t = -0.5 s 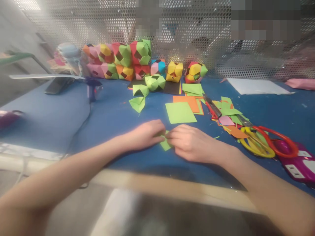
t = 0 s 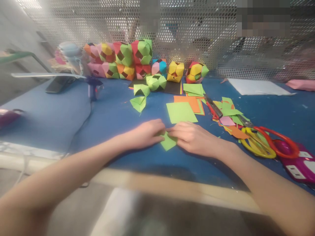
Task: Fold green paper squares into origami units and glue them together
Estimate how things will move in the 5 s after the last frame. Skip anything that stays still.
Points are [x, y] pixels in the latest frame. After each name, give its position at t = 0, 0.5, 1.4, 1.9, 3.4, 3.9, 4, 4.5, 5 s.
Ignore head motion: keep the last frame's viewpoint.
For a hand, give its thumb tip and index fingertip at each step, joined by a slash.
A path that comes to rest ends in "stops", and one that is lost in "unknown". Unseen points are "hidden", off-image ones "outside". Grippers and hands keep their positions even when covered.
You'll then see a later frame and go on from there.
green origami paper square: [168, 141] [172, 138] [167, 142] [168, 140] [166, 123] [164, 115] [164, 117] [167, 119] [165, 121]
left hand: [163, 137]/[163, 137] [163, 137]/[164, 137] [163, 137]/[160, 137] [159, 133]/[153, 134] [156, 119]/[151, 127] [153, 114]/[148, 122] [154, 116]/[149, 121] [156, 119]/[156, 112] [160, 118]/[163, 113]
right hand: [179, 136]/[169, 139] [195, 132]/[195, 141] [174, 139]/[165, 142] [189, 133]/[184, 140] [191, 116]/[190, 128] [179, 113]/[173, 123] [179, 113]/[173, 123] [178, 121]/[177, 123] [173, 125]/[179, 129]

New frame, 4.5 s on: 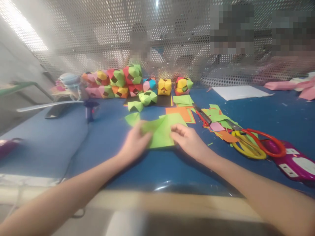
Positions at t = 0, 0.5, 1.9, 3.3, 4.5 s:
green origami paper square: [160, 132] [159, 135] [159, 137] [147, 124] [152, 130]
left hand: [150, 134]/[150, 127] [153, 132]/[156, 127] [158, 137]/[160, 129] [142, 122]/[146, 118] [148, 128]/[150, 134]
right hand: [170, 133]/[170, 135] [166, 137]/[172, 141] [163, 139]/[164, 136] [152, 121]/[153, 119] [152, 124]/[157, 125]

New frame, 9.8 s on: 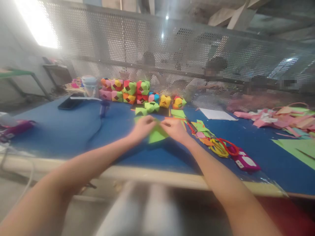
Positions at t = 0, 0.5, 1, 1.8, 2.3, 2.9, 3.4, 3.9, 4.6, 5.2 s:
left hand: [156, 123]/[156, 126] [158, 127]/[158, 126] [157, 126]/[158, 127] [156, 128]/[158, 128] [157, 128]/[159, 128] [157, 128]/[158, 129] [157, 127]/[157, 128] [156, 126]/[158, 127] [159, 127]/[156, 127] [158, 130]/[156, 130]

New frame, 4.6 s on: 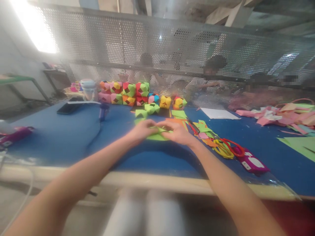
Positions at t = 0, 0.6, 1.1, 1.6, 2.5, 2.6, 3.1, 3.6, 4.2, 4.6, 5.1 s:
green origami paper square: [158, 135] [159, 134] [163, 134] [161, 136] [163, 143] [163, 144] [163, 146] [163, 140] [158, 134] [151, 123] [151, 123]
left hand: [161, 130]/[158, 129] [159, 132]/[157, 132] [160, 132]/[156, 132] [161, 137]/[157, 136] [158, 139]/[162, 138] [160, 138]/[162, 138] [162, 140]/[164, 142] [162, 135]/[161, 139] [157, 132]/[156, 132] [149, 121]/[147, 121] [150, 119]/[146, 122]
right hand: [161, 133]/[156, 128] [162, 131]/[162, 135] [164, 124]/[162, 130] [164, 132]/[164, 136] [166, 138]/[168, 142] [167, 138]/[168, 142] [167, 139]/[167, 144] [168, 130]/[167, 138] [162, 128]/[161, 130] [155, 112]/[156, 113] [156, 120]/[154, 120]

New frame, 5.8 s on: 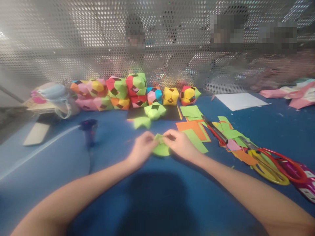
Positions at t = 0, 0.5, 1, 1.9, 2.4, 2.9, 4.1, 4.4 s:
green origami paper square: [160, 146] [161, 150] [163, 155] [159, 141] [162, 146] [158, 143] stops
left hand: [159, 141]/[155, 142] [160, 141]/[154, 143] [161, 146]/[159, 146] [153, 140]/[151, 140] [158, 145]/[157, 143] [156, 143]/[154, 142] [158, 142]/[155, 141] [157, 141]/[156, 141]

